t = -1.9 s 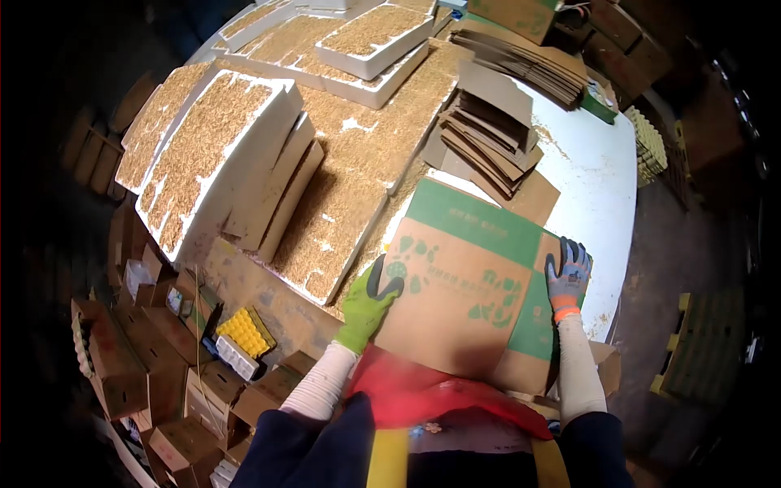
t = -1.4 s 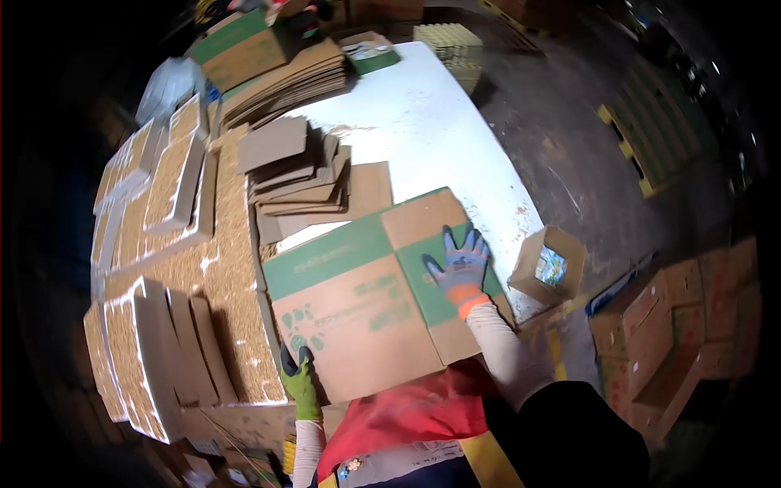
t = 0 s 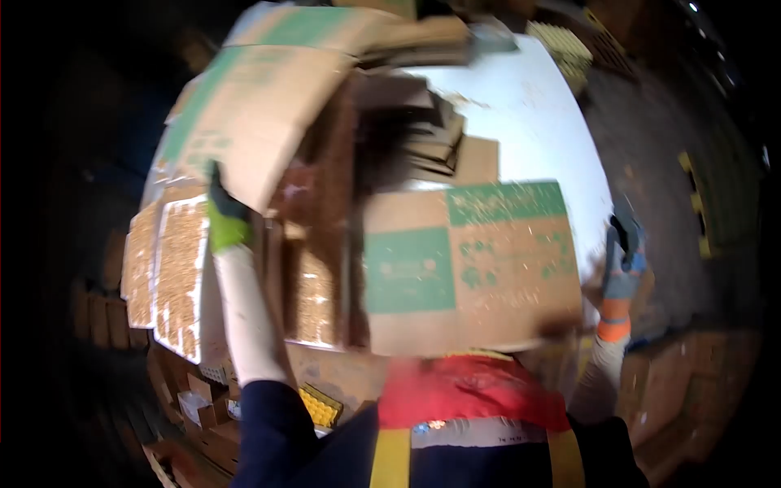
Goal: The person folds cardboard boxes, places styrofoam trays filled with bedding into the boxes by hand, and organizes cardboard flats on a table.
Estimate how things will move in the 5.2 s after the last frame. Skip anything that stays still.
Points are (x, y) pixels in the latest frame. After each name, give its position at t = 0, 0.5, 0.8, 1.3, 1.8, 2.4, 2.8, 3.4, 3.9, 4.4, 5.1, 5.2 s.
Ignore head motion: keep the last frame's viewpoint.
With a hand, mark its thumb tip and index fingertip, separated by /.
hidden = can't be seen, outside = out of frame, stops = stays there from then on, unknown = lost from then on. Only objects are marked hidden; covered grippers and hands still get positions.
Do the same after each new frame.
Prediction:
flattened brown and green cardboard box: (262, 104) (196, 146) stops
brown and green cardboard box flecked with husks: (470, 268) (470, 268) (468, 271) (468, 273) (462, 264) (461, 268) (468, 261) (472, 257) (470, 265) (444, 286) (455, 259) (453, 260)
left hand: (235, 182)/(217, 161) (307, 188)/(304, 175) (401, 336)/(359, 311) (392, 340)/(363, 312) (371, 325)/(364, 301) (375, 327)/(364, 303) (387, 317)/(363, 295) (383, 316)/(369, 302) (383, 314)/(370, 305) (406, 375)/(408, 360) (440, 316)/(431, 325) (431, 321)/(428, 332)
right hand: (615, 234)/(620, 213) (565, 303)/(580, 285) (562, 313)/(581, 297) (567, 299)/(581, 288) (573, 293)/(574, 289) (569, 299)/(576, 291) (567, 305)/(573, 295) (567, 313)/(579, 300) (562, 312)/(567, 303) (551, 263)/(551, 236) (426, 178)/(434, 177) (426, 177)/(435, 177)

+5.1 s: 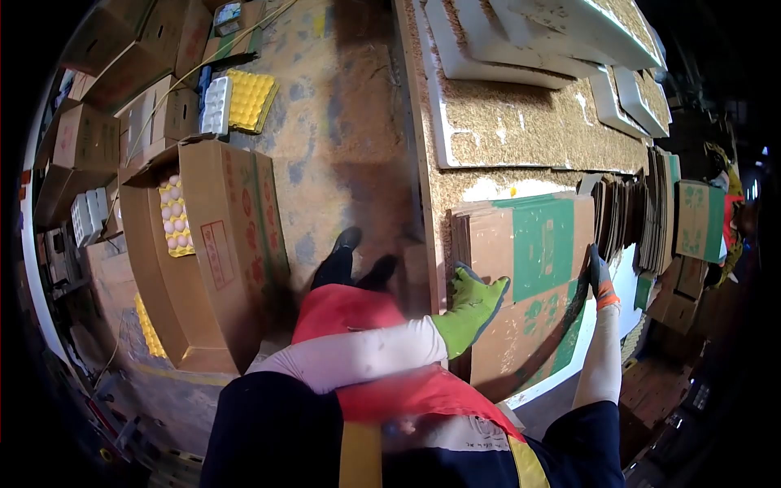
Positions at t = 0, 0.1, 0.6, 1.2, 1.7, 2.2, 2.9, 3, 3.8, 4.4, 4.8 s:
flattened brown and green cardboard box: (614, 5) (614, 5) (614, 5) (614, 5) (614, 5) (614, 5) (624, 13) (635, 20) (557, 313) (550, 318) (543, 309)
brown and green cardboard box flecked with husks: (537, 287) (538, 286) (562, 300) (588, 326) (611, 325) (626, 297) stops
left hand: (502, 290)/(467, 269) (502, 284)/(463, 269) (483, 300)/(477, 296) (520, 303)/(501, 311) (529, 311)/(521, 314) (519, 257)/(496, 265) (629, 29)/(625, 34) (639, 40)/(631, 42) (555, 214)/(539, 216) (542, 239)/(562, 216) (539, 226)/(540, 205)
right hand: (590, 247)/(582, 250) (591, 247)/(583, 251) (609, 250)/(579, 250) (594, 305)/(576, 305) (596, 307)/(575, 303) (592, 301)/(575, 306) (627, 342)/(625, 337) (637, 338)/(634, 330) (541, 385)/(552, 387) (505, 391)/(519, 400) (500, 387)/(509, 395)

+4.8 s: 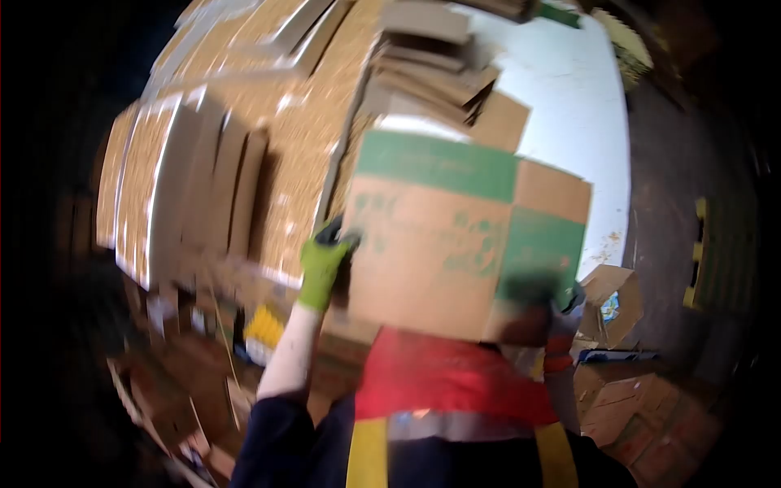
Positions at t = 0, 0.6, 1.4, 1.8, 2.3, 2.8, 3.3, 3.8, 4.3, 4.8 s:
flattened brown and green cardboard box: (461, 238) (429, 260) (449, 239) (465, 226) (460, 225) (465, 221) (331, 14) (225, 24) (229, 33) (229, 33)
brown and green cardboard box flecked with husks: (410, 200) (410, 200) (410, 200) (410, 200) (410, 200) (410, 200) (410, 200) (410, 200) (447, 227) (552, 276)
left hand: (353, 237)/(344, 218) (352, 239)/(337, 222) (354, 242)/(337, 222) (355, 238)/(341, 215) (354, 230)/(341, 215) (354, 235)/(342, 214) (215, 55)/(181, 39) (321, 238)/(308, 212) (349, 287)/(326, 258) (319, 270)/(337, 223)
right hand: (548, 296)/(570, 285) (551, 282)/(566, 272) (548, 295)/(569, 281) (545, 300)/(571, 285) (540, 302)/(569, 284) (547, 311)/(573, 294) (532, 103)/(530, 86) (268, 18)/(284, 5) (570, 262)/(583, 248) (635, 316)/(646, 293)

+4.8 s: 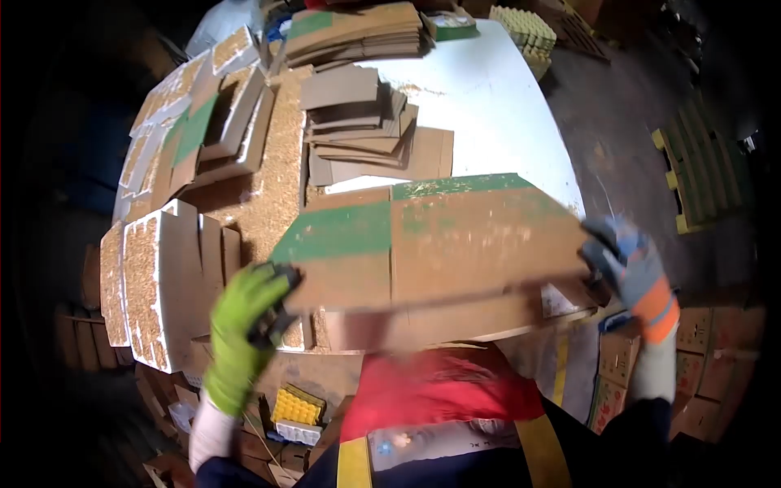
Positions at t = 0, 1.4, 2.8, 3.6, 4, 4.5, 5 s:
brown and green cardboard box flecked with husks: (421, 250) (474, 203) (582, 269) (504, 361) (410, 291) (176, 366) (144, 322)
left hand: (297, 311)/(298, 272) (353, 249)/(352, 178) (409, 212)/(427, 152) (374, 352)/(317, 268) (289, 319)/(284, 279) (298, 279)/(292, 261) (287, 273)/(280, 255)
right hand: (584, 262)/(580, 237) (402, 93)/(406, 63) (463, 38)/(473, 11) (539, 277)/(537, 239) (494, 308)/(500, 290) (276, 122)/(260, 102) (147, 246)/(166, 236)

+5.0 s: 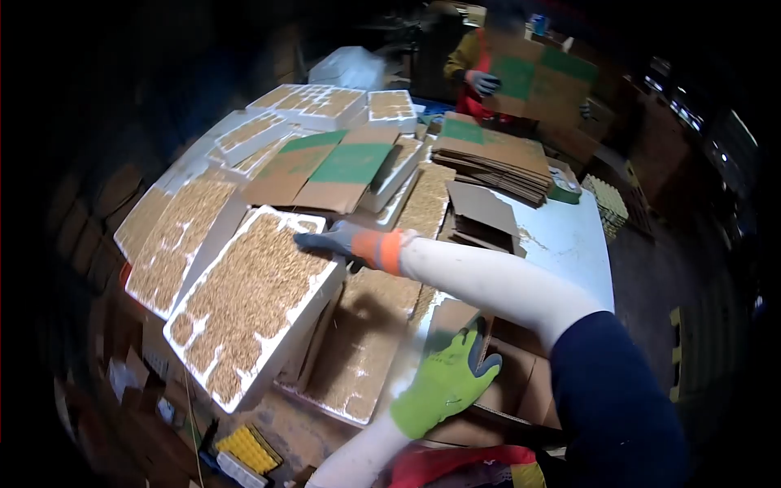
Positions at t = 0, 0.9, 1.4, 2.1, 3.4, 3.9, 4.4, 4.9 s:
brown and green cardboard box flecked with husks: (512, 372) (559, 402) (546, 441) (526, 434) (548, 375) (552, 386) (552, 378) (552, 378)
white styrofoam tray filled with bedding: (250, 305) (612, 310) (611, 366) (581, 360) (576, 369) (607, 379) (575, 372) (579, 371)
left hand: (495, 360)/(480, 343) (474, 391)/(481, 370) (492, 370)/(481, 335) (470, 378)/(477, 350) (499, 381)/(486, 361) (497, 370)/(474, 372) (523, 333)/(493, 295) (503, 325)/(500, 289)
right hand: (296, 246)/(306, 249) (677, 300)/(643, 282) (659, 401)/(663, 369) (638, 368)/(629, 353) (573, 409)/(570, 351) (633, 356)/(644, 313) (593, 337)/(596, 324) (613, 335)/(619, 317)

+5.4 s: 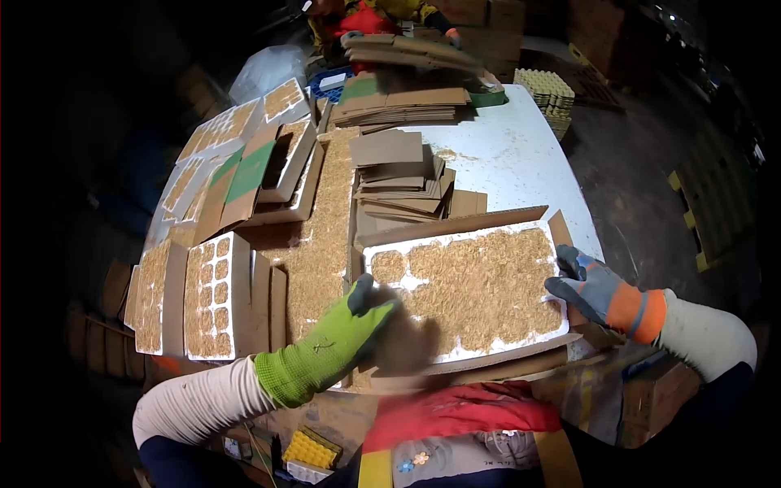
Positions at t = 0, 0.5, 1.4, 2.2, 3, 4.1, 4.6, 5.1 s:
brown and green cardboard box flecked with husks: (464, 305) (464, 305) (464, 305) (464, 305) (464, 305) (400, 253) (447, 249) (496, 270)
white styrofoam tray filled with bedding: (466, 296) (472, 286) (457, 293) (385, 250) (206, 310) (189, 321) stops
left hand: (393, 317)/(377, 281) (380, 328)/(390, 309) (376, 347)/(379, 310) (302, 285)/(292, 239) (192, 387)/(189, 371) (360, 326)/(289, 272) (394, 326)/(359, 277) (367, 355)/(351, 297)
right hand: (546, 283)/(557, 258) (558, 279)/(566, 254) (539, 272)/(546, 263) (580, 152)/(531, 151) (287, 239)/(292, 215) (441, 219)/(427, 166) (506, 335)/(497, 296) (540, 302)/(540, 292)

